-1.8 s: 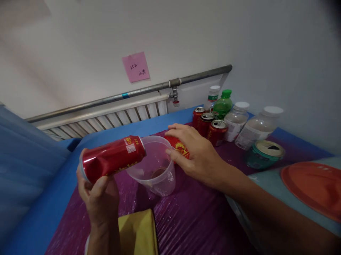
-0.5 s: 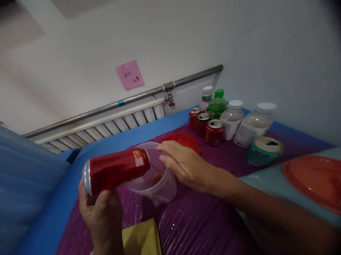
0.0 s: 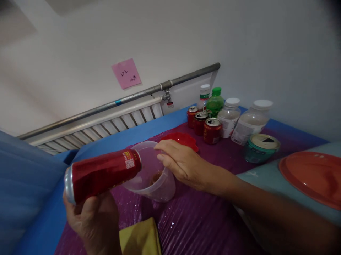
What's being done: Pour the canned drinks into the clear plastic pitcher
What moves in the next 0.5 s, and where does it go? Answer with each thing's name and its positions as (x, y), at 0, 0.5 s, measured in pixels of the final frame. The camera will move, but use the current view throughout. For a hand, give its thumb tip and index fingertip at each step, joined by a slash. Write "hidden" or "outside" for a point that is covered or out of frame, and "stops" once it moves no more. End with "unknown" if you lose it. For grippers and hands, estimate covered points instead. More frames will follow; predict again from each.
left hand: (100, 185)/(77, 172) (109, 186)/(69, 173)

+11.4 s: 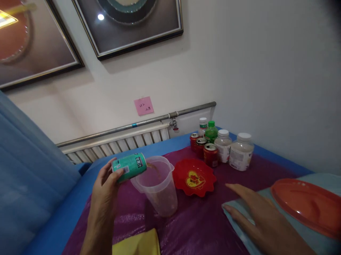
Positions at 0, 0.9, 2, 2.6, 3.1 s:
teal drink can: (129, 166) (141, 163) (142, 159) (143, 160) (146, 160)
left hand: (121, 168)/(116, 160) (136, 153)/(125, 147) (137, 153)/(126, 146) (137, 153)/(127, 146) (140, 153)/(129, 146)
right hand: (225, 201)/(221, 184) (229, 216)/(229, 202) stops

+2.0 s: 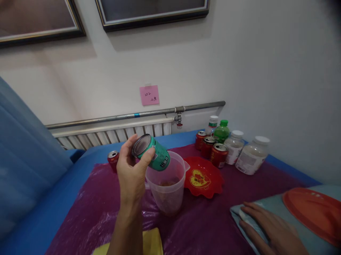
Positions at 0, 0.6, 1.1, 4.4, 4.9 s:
teal drink can: (152, 153) (154, 154) (156, 155) (122, 167) (122, 167)
red drink can: (219, 155) (219, 155) (219, 155) (219, 154) (235, 155)
right hand: (242, 222)/(238, 207) (242, 222)/(239, 208) (242, 221)/(239, 209) (218, 157)/(217, 150) (230, 155)/(234, 141)

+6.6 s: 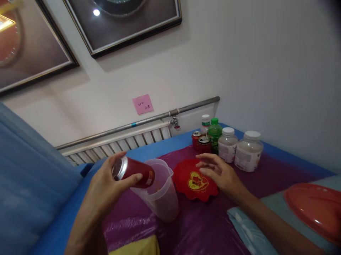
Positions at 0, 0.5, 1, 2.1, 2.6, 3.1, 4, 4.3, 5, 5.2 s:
red drink can: (135, 173) (136, 171) (136, 169) hidden (132, 167) stops
left hand: (139, 171)/(124, 153) (141, 164)/(123, 152) (142, 163)/(125, 151) unknown
right hand: (200, 167)/(199, 158) (196, 170)/(195, 162) (197, 170)/(195, 164) (198, 173)/(195, 167) stops

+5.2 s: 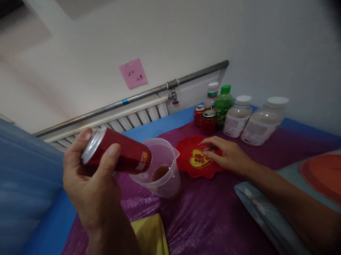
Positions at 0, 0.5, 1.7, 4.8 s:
red drink can: (118, 153) (121, 151) (128, 161) (92, 183)
left hand: (117, 144)/(86, 132) (114, 142)/(94, 130) (128, 164)/(108, 135) unknown
right hand: (204, 150)/(200, 146) (205, 150)/(201, 147) (206, 150)/(200, 147) (209, 118)/(208, 116)

